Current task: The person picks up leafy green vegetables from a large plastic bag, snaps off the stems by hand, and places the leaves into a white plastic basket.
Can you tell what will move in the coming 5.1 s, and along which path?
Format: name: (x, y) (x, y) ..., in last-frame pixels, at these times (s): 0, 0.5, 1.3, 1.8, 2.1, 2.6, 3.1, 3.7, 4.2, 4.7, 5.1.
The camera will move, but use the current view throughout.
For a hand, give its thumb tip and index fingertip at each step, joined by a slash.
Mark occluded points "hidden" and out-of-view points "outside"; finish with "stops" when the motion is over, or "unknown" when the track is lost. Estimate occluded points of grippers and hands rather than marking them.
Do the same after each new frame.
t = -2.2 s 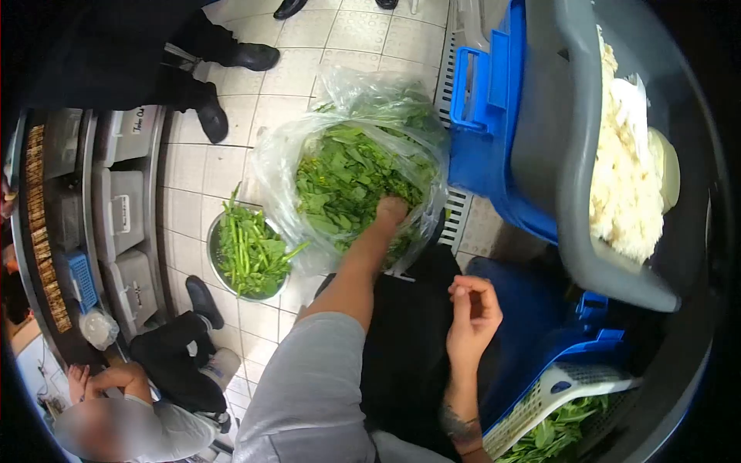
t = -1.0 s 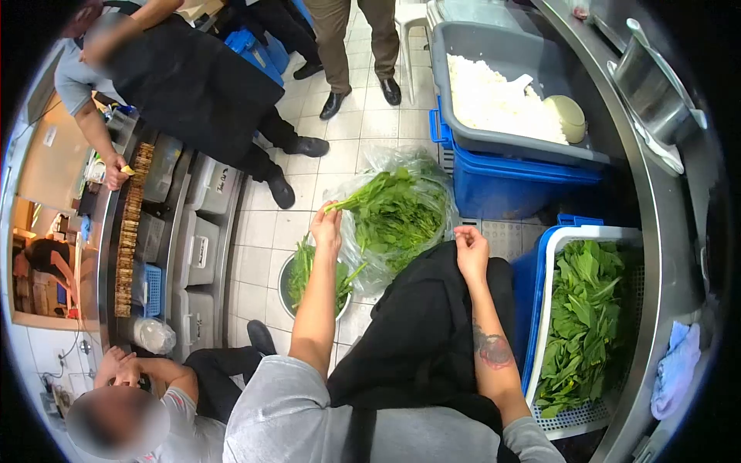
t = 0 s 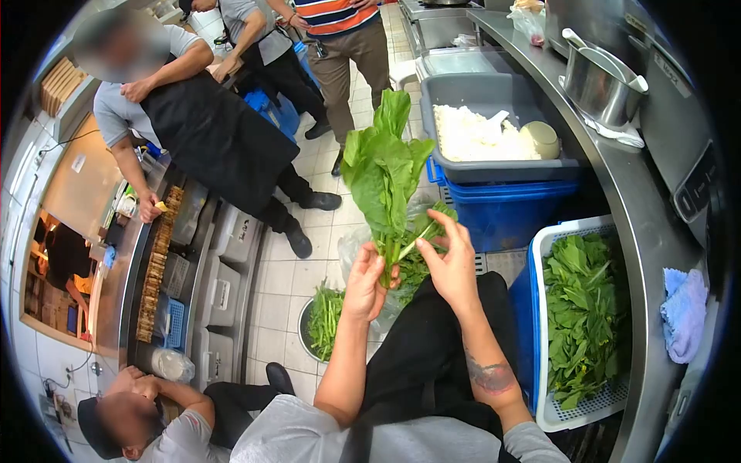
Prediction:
bunch of leafy greens: (388, 191) (421, 191) (432, 205) (449, 212) (447, 224) (442, 218) (422, 217) (406, 206) (408, 209) (407, 209) (424, 223)
left hand: (385, 261)/(380, 248) (419, 277)/(412, 251) (405, 263)/(395, 246) (414, 267)/(398, 270) (414, 264)/(396, 271) (414, 268)/(396, 280) (396, 259)/(387, 276) (367, 252)/(357, 270) (388, 260)/(378, 277) (387, 257)/(376, 267) (397, 260)/(384, 272)
right hand: (422, 244)/(434, 218) (426, 231)/(424, 219) (447, 233)/(446, 219) (450, 240)/(451, 217) (448, 241)/(450, 219) (459, 233)/(452, 214) (445, 243)/(446, 220) (411, 249)/(414, 241) (425, 251)/(424, 243) (449, 244)/(442, 226) (450, 242)/(445, 233)

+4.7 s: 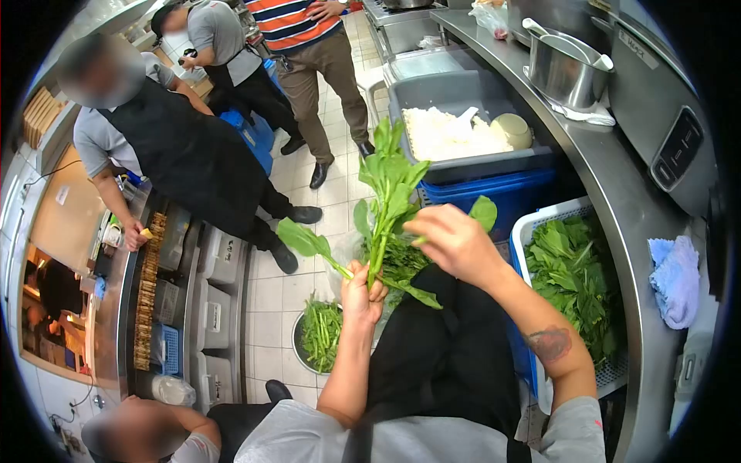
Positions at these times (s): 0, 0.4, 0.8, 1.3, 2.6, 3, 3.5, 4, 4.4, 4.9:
bunch of leafy greens: (382, 214) (399, 225) (409, 228) (407, 229) (406, 230) (416, 241) (433, 255) (427, 239) (412, 249) (410, 266)
left hand: (367, 262)/(358, 273) (378, 265)/(366, 277) (381, 263)/(370, 277) (391, 273)/(382, 275) (379, 264)/(369, 281) (389, 268)/(380, 286) (400, 271)/(389, 290) (392, 268)/(382, 286) (386, 265)/(379, 283) (397, 264)/(385, 279)
right hand: (424, 243)/(415, 226) (426, 241)/(420, 233) (434, 250)/(427, 239) (433, 234)/(435, 224) (476, 195)/(466, 204) (447, 254)/(438, 244) (540, 182)/(530, 184) (472, 248)/(468, 233) (455, 238)/(445, 229) (458, 263)/(456, 249)

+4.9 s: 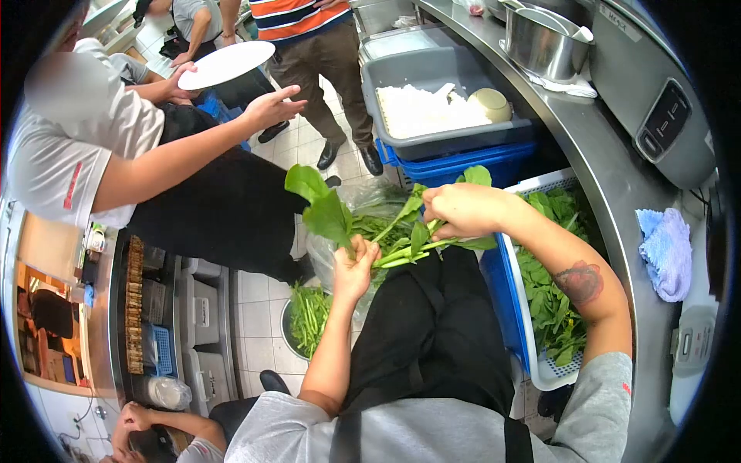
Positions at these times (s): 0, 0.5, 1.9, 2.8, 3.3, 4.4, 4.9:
bunch of leafy greens: (388, 243) (390, 228) (398, 232) (381, 193) (389, 191) (328, 242) (356, 204)
left hand: (375, 242)/(364, 258) (383, 232)/(367, 248) (383, 243)/(369, 259) (363, 220)/(364, 211) (375, 226)/(378, 219) (307, 278)/(309, 273) (353, 211)/(356, 206)
right hand: (437, 237)/(435, 223) (424, 188)/(421, 190) (479, 158)/(476, 161) (425, 196)/(425, 191) (408, 213)/(390, 200) (315, 267)/(302, 261) (364, 199)/(365, 195)

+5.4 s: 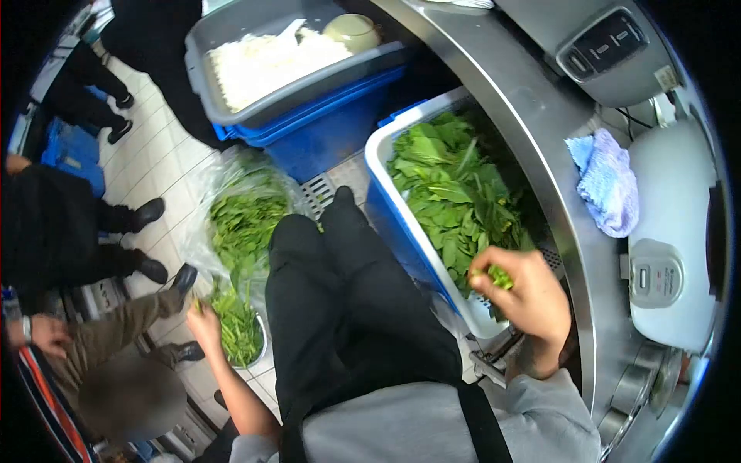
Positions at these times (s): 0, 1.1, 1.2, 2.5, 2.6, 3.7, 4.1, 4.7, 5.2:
bunch of leafy greens: (197, 306) (198, 355) (199, 355) (200, 281) (195, 302) hidden hidden hidden hidden
left hand: (203, 304)/(202, 306) (202, 352)/(204, 354) (203, 348)/(206, 353) (207, 275)/(204, 274) (201, 296)/(199, 295) (259, 242)/(260, 239) (279, 228)/(278, 224) (235, 236)/(235, 235) (277, 226)/(278, 226)
right hand: (476, 281)/(479, 275) (499, 180)/(518, 164) (459, 191)/(470, 171) (267, 199)/(266, 195) (268, 199)/(266, 195) (259, 203)/(262, 200) (265, 201)/(268, 198) stops

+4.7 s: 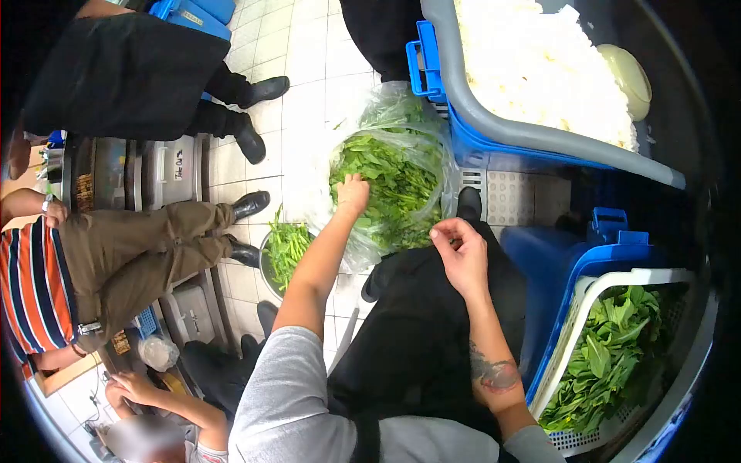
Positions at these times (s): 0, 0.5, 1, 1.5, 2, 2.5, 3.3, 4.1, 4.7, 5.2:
bunch of leafy greens: hidden (402, 190) (349, 192) (289, 223) (279, 294) (284, 295) (294, 316) (319, 323) (292, 320) (296, 349)
left hand: (362, 195)/(363, 193) (411, 202)/(410, 201) (364, 193)/(372, 180) (270, 242)/(259, 219) (259, 330)/(244, 307) (255, 343)/(233, 327) (324, 310)/(318, 308) (330, 330)/(336, 326) (293, 319)/(313, 317) (185, 351)/(198, 357)
right hand: (435, 232)/(439, 232) (436, 229)/(441, 228) (433, 233)/(438, 232) (447, 251)/(450, 249) (438, 350)/(439, 349) (336, 401)/(328, 394) (335, 373)/(327, 366) (342, 341)/(346, 333) (352, 316)/(348, 304) (427, 409)/(412, 388)

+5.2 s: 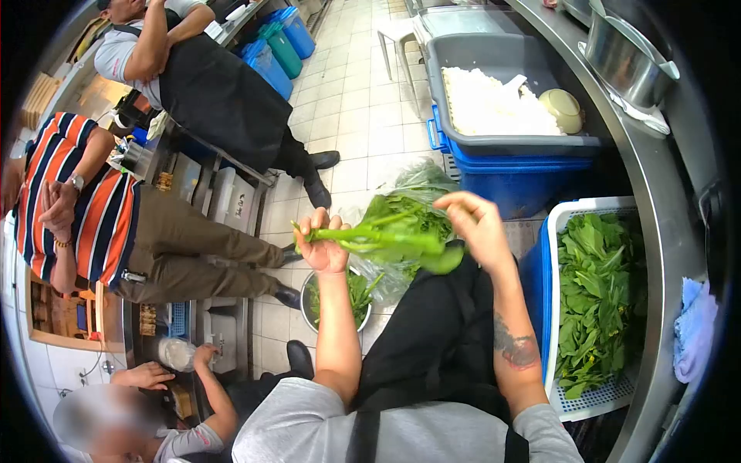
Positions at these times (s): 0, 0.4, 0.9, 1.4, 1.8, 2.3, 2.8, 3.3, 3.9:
bunch of leafy greens: (370, 240) (325, 189) (335, 194) (326, 227) (345, 231) (307, 252) (325, 289) (327, 292) hidden
left hand: (295, 230)/(305, 233) (311, 223)/(314, 219) (299, 234)/(305, 227) (286, 252)/(295, 245) (297, 249)/(309, 242) (288, 256)/(293, 248) (332, 292)/(331, 285) (321, 308)/(327, 299) (361, 326)/(358, 316)
right hand: (448, 209)/(439, 209) (416, 255)/(409, 255) (418, 252)/(411, 254) (404, 245)/(403, 238) (381, 221)/(381, 214) (447, 189)/(437, 195) (483, 204)/(474, 209) (585, 283)/(580, 283) (606, 346)/(611, 346)

